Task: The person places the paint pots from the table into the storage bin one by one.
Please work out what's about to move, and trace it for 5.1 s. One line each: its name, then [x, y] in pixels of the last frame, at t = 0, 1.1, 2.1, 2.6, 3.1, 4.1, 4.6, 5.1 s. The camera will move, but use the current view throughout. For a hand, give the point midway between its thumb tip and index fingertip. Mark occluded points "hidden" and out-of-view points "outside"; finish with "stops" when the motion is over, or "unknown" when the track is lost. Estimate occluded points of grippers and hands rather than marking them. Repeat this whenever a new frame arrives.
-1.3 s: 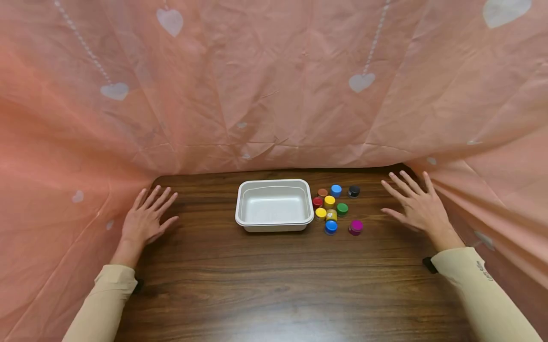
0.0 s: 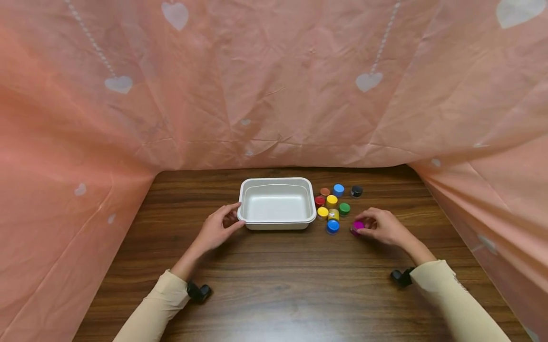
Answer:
magenta paint pot: [358, 227] [358, 227] [339, 206] [312, 199] [286, 191] [259, 188] [258, 193] [258, 195]
right hand: [362, 226] [362, 224] [344, 206] [316, 199] [292, 189] [263, 187] [262, 191] [261, 193]

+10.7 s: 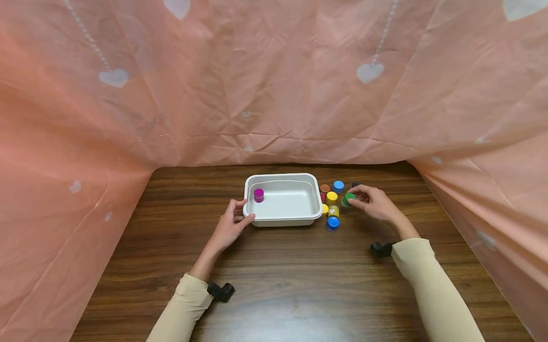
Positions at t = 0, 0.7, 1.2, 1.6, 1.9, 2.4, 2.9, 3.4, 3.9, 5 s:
green paint pot: [348, 199] [345, 192] [329, 186] [322, 186] [311, 187] [297, 190] [279, 190] [265, 191] [260, 195] [259, 201]
right hand: [353, 197] [348, 189] [335, 185] [324, 187] [311, 187] [296, 189] [278, 189] [268, 188] [263, 193] [263, 202]

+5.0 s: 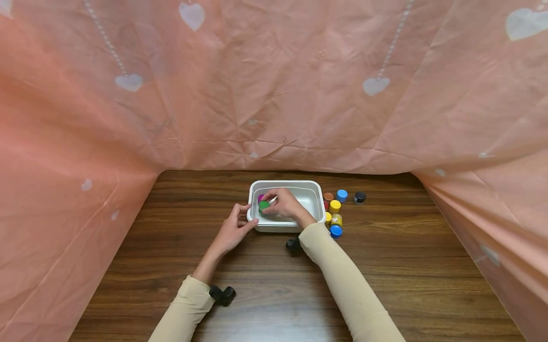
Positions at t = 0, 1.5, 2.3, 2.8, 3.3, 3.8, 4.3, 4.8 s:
right hand: [268, 207] [268, 209] [268, 208] [273, 202] [296, 196] [321, 194] [340, 197] [344, 218]

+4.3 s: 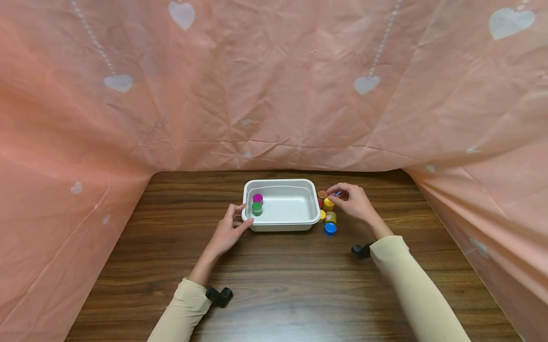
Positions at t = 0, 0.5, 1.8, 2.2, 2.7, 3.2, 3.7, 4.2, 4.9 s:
dark blue paint pot: [330, 229] [330, 229] [330, 231] [330, 232] [330, 232] [334, 228] [338, 216] [337, 207] [333, 199]
right hand: [333, 195] [338, 216] [334, 231] [334, 233] [335, 232] [340, 227] [342, 214] [342, 207] [334, 198]

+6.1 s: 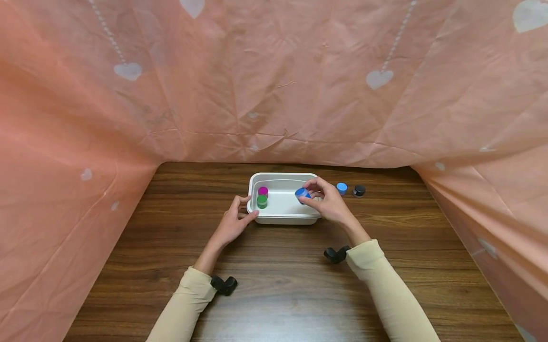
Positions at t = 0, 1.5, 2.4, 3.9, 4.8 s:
dark blue paint pot: [302, 195] [271, 202] [264, 207] stops
right hand: [307, 193] [275, 202] [270, 208] [272, 210] [287, 198]

